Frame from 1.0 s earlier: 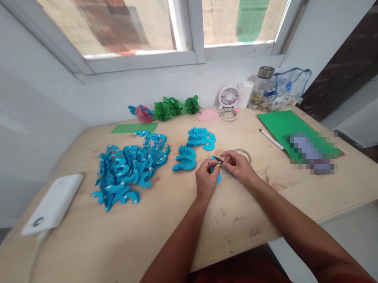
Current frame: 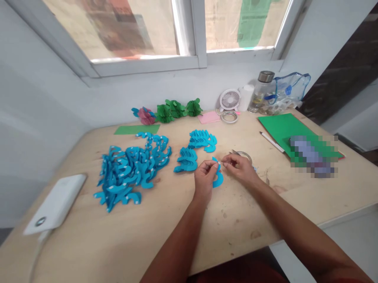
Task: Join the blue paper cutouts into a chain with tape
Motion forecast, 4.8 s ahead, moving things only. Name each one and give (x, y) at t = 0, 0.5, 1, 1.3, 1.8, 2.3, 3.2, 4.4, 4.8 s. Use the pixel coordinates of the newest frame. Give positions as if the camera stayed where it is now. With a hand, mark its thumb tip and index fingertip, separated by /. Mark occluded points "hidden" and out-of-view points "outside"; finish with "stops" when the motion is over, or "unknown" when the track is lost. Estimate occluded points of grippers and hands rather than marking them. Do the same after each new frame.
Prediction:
left hand: (219, 164)/(217, 166) (219, 165)/(219, 167) (221, 168)/(217, 159) (220, 168)/(224, 170) (225, 169)/(225, 172) (221, 168)/(221, 172) (220, 171)/(223, 173) stops
right hand: (226, 164)/(222, 163) (222, 166)/(222, 167) (224, 164)/(225, 166) (224, 166)/(225, 168) (224, 165)/(225, 168) (225, 167)/(225, 169) stops

